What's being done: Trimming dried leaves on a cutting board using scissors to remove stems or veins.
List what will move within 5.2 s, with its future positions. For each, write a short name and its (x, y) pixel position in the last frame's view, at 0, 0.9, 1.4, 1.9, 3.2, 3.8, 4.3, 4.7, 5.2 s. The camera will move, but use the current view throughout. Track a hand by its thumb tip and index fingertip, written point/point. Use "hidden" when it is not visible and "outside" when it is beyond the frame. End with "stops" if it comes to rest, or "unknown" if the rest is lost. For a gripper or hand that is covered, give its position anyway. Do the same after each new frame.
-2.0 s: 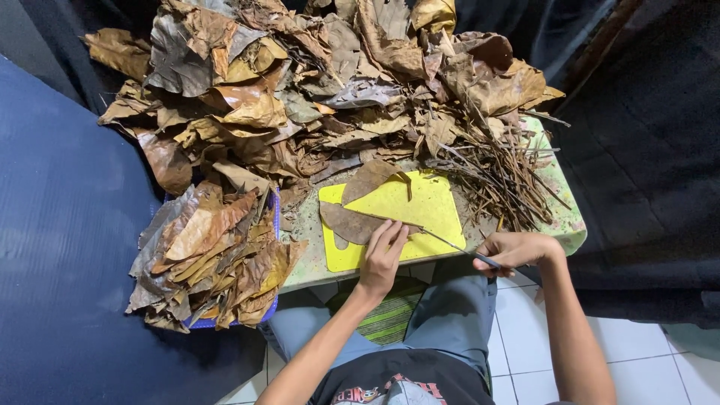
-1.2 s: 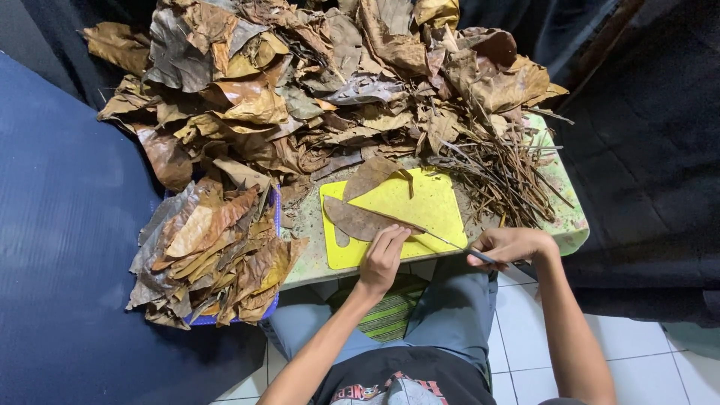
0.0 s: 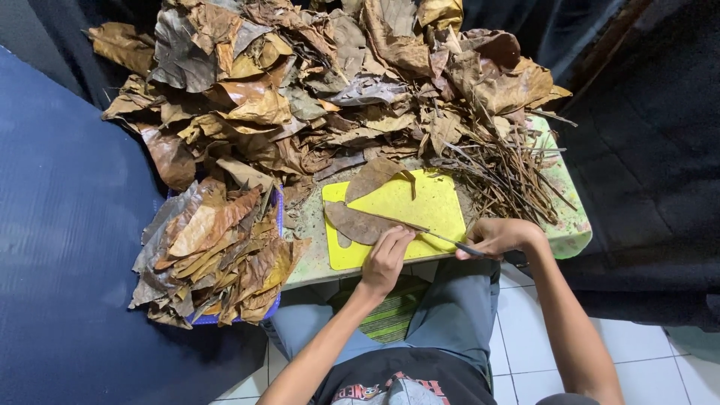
black-handled scissors: (459, 245) (455, 225) (453, 223) (446, 219) (429, 222) (421, 216) (414, 212) stops
left hand: (411, 239)/(414, 232) (386, 241)/(365, 219) (383, 242)/(365, 219) (382, 243)/(367, 218) (375, 248)/(366, 224) (373, 242)/(367, 219) stops
right hand: (458, 259)/(483, 258) (452, 241)/(479, 235) (453, 237)/(477, 232) (448, 235)/(469, 229) (435, 239)/(457, 232) (426, 234)/(446, 226) (421, 230)/(442, 221) (419, 230)/(441, 220) (425, 226)/(441, 221)

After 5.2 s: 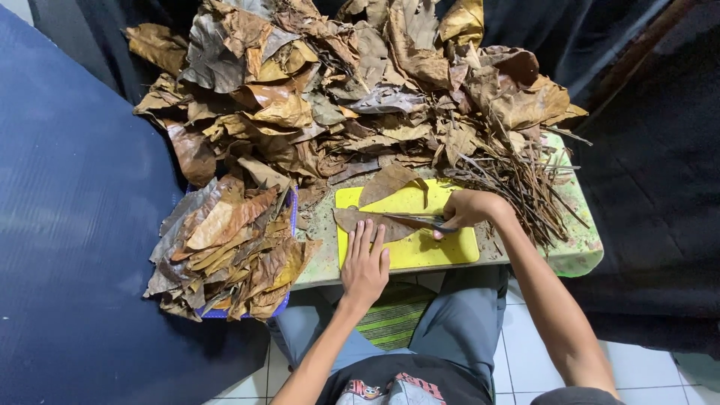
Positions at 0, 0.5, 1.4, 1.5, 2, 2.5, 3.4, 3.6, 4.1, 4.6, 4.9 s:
black-handled scissors: (428, 222) (422, 216) (421, 217) (421, 218) (415, 217) (409, 220) (407, 220) (409, 220) (402, 223) stops
right hand: (439, 235)/(455, 231) (432, 237)/(450, 228) (430, 234)/(450, 221) (428, 235)/(450, 223) (424, 233)/(443, 222) (419, 235)/(439, 226) (414, 236)/(439, 225) (417, 238)/(442, 227) (411, 240)/(434, 231) stops

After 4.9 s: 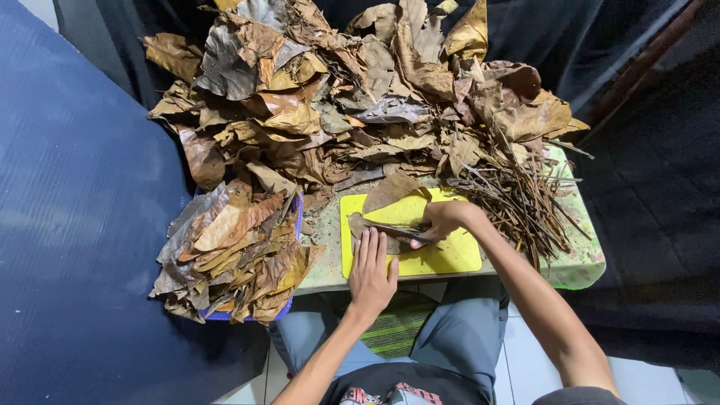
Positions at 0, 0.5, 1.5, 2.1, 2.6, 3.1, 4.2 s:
brown leaf half with midrib: (389, 242) (392, 243) (390, 244) (391, 244) (395, 246) (401, 246) (407, 248)
right hand: (413, 250)/(438, 243) (410, 249)/(432, 243) (409, 248)/(430, 242) (406, 246)/(427, 240) (401, 249)/(425, 239) (406, 238)/(421, 234) (438, 235)/(436, 227)

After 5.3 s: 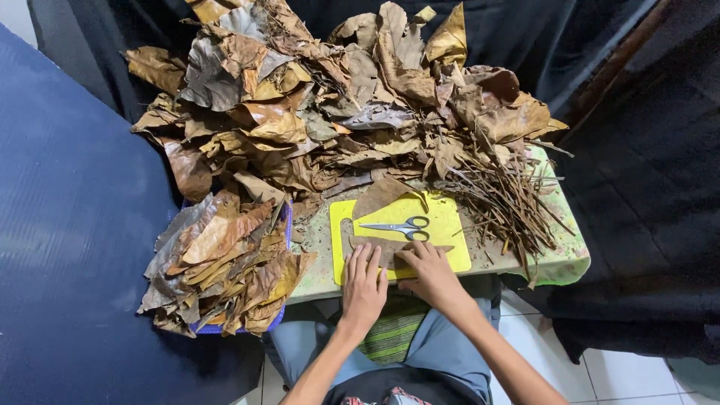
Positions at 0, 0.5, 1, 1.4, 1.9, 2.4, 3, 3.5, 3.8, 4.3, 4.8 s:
brown leaf half with midrib: (395, 252) (392, 238) (385, 191) (382, 189) (382, 209) (238, 213) (206, 247) (185, 260) stops
brown leaf half with curled tip: (381, 195) (381, 195) (384, 189) (381, 191) (382, 212) (235, 217) (201, 252) hidden hidden hidden hidden
golden-tan dried leaf: (278, 128) (278, 128) (278, 128) (278, 128) (278, 128) (278, 128) (278, 128) (261, 115) (261, 121) (288, 121) (377, 238)
left hand: (386, 269)/(380, 248) (384, 249)/(390, 237) (382, 212)/(384, 193) (389, 211)/(383, 191) (367, 217)/(377, 205) (217, 224)/(228, 205) (197, 264)/(187, 246) (255, 145)/(253, 126) (255, 147)/(256, 136) (270, 128)/(274, 114) (370, 239)/(376, 230)
right hand: (401, 285)/(402, 258) (403, 235)/(401, 236) (402, 201)/(392, 192) (403, 194)/(395, 186) (400, 208)/(396, 209) (260, 206)/(249, 198) (236, 240)/(219, 234) (291, 136)/(263, 112) (289, 148)/(273, 125) (292, 129)/(287, 116) (389, 247)/(387, 238)

